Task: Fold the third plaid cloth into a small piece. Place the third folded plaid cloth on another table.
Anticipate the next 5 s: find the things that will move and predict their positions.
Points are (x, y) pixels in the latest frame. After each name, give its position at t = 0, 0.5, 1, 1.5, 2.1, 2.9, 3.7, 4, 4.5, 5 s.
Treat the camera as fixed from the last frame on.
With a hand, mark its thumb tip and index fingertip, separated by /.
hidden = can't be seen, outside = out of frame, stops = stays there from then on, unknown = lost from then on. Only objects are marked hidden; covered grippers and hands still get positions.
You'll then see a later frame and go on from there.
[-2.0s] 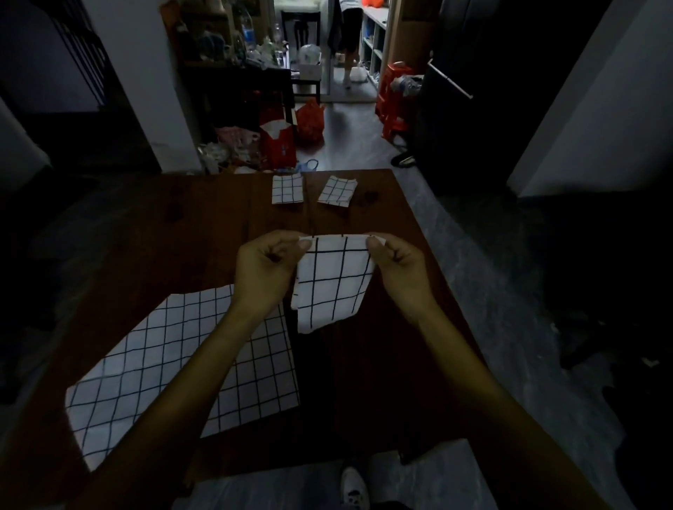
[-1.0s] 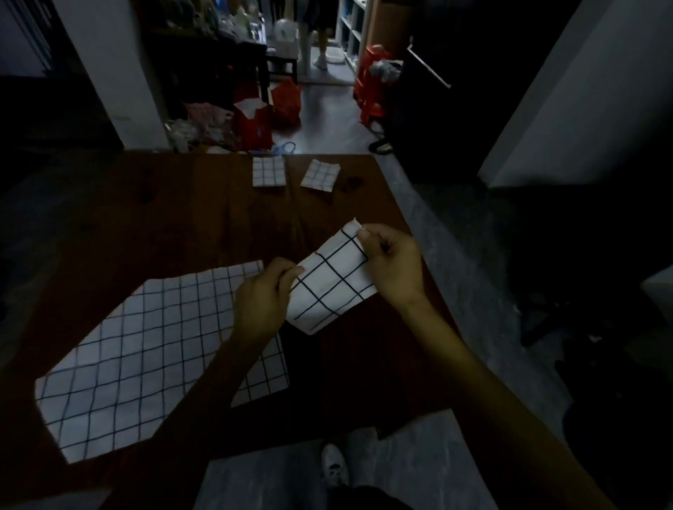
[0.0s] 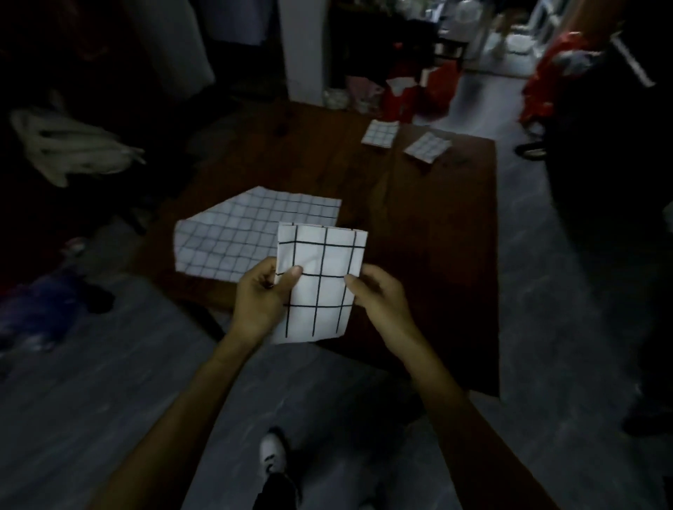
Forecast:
white plaid cloth: (319, 282) (124, 332) outside outside (29, 114) (140, 57) (221, 12) (248, 10) (315, 8) (348, 31)
left hand: (300, 268)/(303, 269) (42, 352)/(26, 332) outside outside outside (114, 31)/(117, 25) outside outside outside (353, 9)/(357, 6)
right hand: (345, 278)/(344, 264) (121, 313)/(117, 316) outside outside (14, 93)/(22, 83) (138, 38)/(142, 32) outside outside (314, 0)/outside (341, 23)/(349, 21)

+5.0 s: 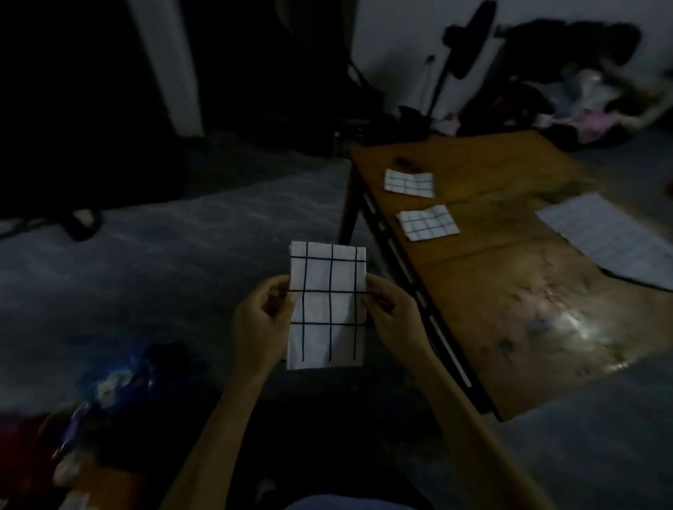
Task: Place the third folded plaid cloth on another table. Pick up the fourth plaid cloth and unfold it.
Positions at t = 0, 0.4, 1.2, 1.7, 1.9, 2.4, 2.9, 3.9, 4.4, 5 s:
white plaid cloth: (327, 305) (400, 291) (448, 270) stops
left hand: (294, 294)/(293, 278) (381, 258)/(385, 244) (442, 239)/(444, 230) (526, 184)/(523, 196) unknown
right hand: (364, 298)/(361, 274) (427, 292)/(435, 272) (481, 264)/(495, 260) (546, 226)/(559, 226) (626, 248)/(646, 250) outside outside outside outside outside

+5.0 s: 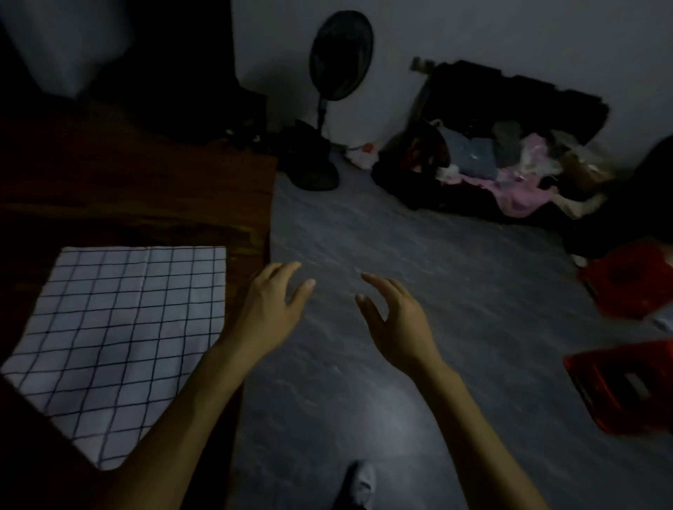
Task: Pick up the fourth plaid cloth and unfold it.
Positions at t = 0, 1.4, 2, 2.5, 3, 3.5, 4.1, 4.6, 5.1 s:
white plaid cloth: (126, 336) (126, 336) (135, 340) (143, 311) (173, 202) (64, 105) (146, 179) (212, 233) (225, 266)
left hand: (311, 280)/(300, 259) (205, 254)/(174, 252) (188, 260)/(184, 260) (160, 233)/(129, 206) (71, 140)/(71, 144) outside (151, 222)/(144, 197) (265, 251)/(248, 247) (213, 272)/(206, 273)
right hand: (358, 295)/(362, 269) (200, 222)/(186, 219) (194, 226)/(179, 228) (182, 213)/(167, 219) (136, 87)/(111, 89) outside (219, 121)/(202, 119) (280, 184)/(271, 187) (238, 194)/(230, 196)

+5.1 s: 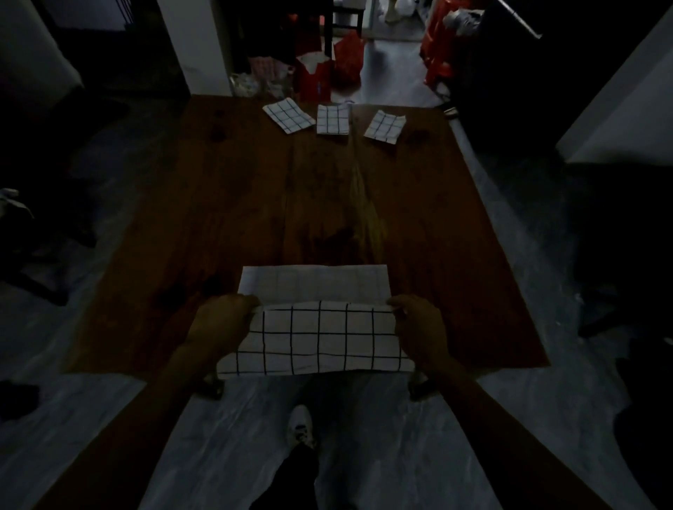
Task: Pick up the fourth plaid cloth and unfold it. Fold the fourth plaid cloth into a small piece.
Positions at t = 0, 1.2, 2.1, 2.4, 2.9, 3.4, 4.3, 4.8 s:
white plaid cloth: (316, 326) (314, 321) (315, 319) (315, 321) (316, 319) (318, 317) (315, 322) (319, 309)
left hand: (254, 307)/(260, 301) (296, 320)/(285, 303) (305, 333)/(297, 307) (291, 332)/(283, 307) (304, 337)/(294, 312) (299, 328)/(292, 301) (266, 393)/(283, 349) (290, 380)/(288, 339)
right hand: (398, 313)/(390, 305) (330, 322)/(336, 304) (316, 330)/(326, 312) (344, 332)/(352, 310) (311, 335)/(318, 312) (318, 325)/(329, 306) (321, 384)/(329, 358) (331, 343)/(330, 323)

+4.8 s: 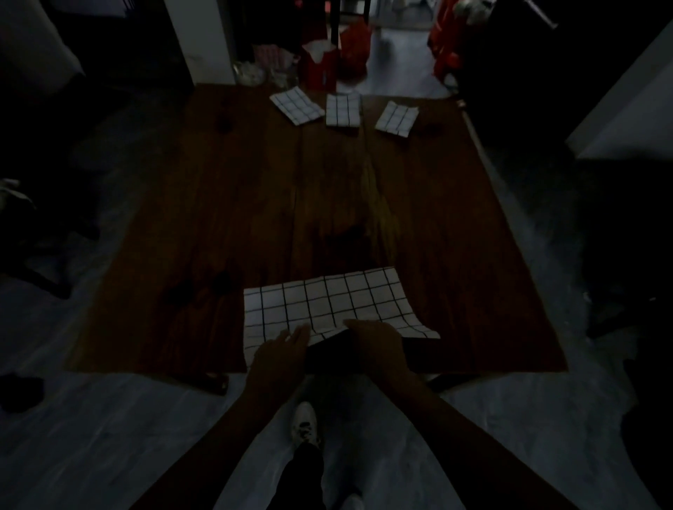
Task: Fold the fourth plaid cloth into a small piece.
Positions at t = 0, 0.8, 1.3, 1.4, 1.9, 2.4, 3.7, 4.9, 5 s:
white plaid cloth: (331, 308) (373, 283) (391, 316) (402, 312) (443, 289) (435, 274) (429, 264) (441, 244) (440, 242)
left hand: (303, 381)/(301, 339) (329, 271)/(331, 281) (331, 272)/(324, 257) (337, 265)/(323, 240) (421, 242)/(420, 244) (418, 226)/(421, 233) (382, 245)/(386, 252) (401, 189)/(405, 172) (396, 190)/(399, 173)
right hand: (345, 344)/(344, 323) (424, 251)/(407, 234) (455, 253)/(442, 237) (448, 245)/(436, 233) (443, 229)/(428, 226) (476, 205)/(468, 204) (487, 198)/(481, 188) (498, 214)/(499, 200) (510, 209)/(508, 196)

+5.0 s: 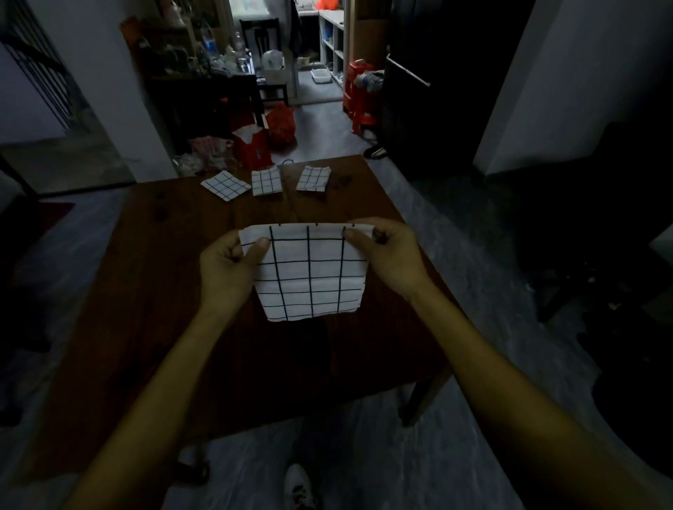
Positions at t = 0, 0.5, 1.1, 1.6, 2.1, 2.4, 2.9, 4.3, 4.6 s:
white plaid cloth: (309, 270) (317, 272) (320, 288) (308, 302) (309, 300) (324, 279) (358, 263) (336, 262) (342, 286)
left hand: (266, 241)/(266, 229) (266, 238)/(266, 230) (286, 245)/(287, 249) (298, 255)/(299, 241) (295, 250)/(296, 239) (290, 258)/(291, 248) (294, 283)/(296, 281) (324, 232)/(343, 223) (321, 218)/(338, 218)
right hand: (349, 235)/(346, 227) (359, 227)/(355, 215) (366, 228)/(372, 211) (314, 240)/(305, 238) (302, 230)/(296, 234) (338, 199)/(331, 194) (385, 183)/(380, 177) (359, 225)/(354, 212) (351, 246)/(345, 241)

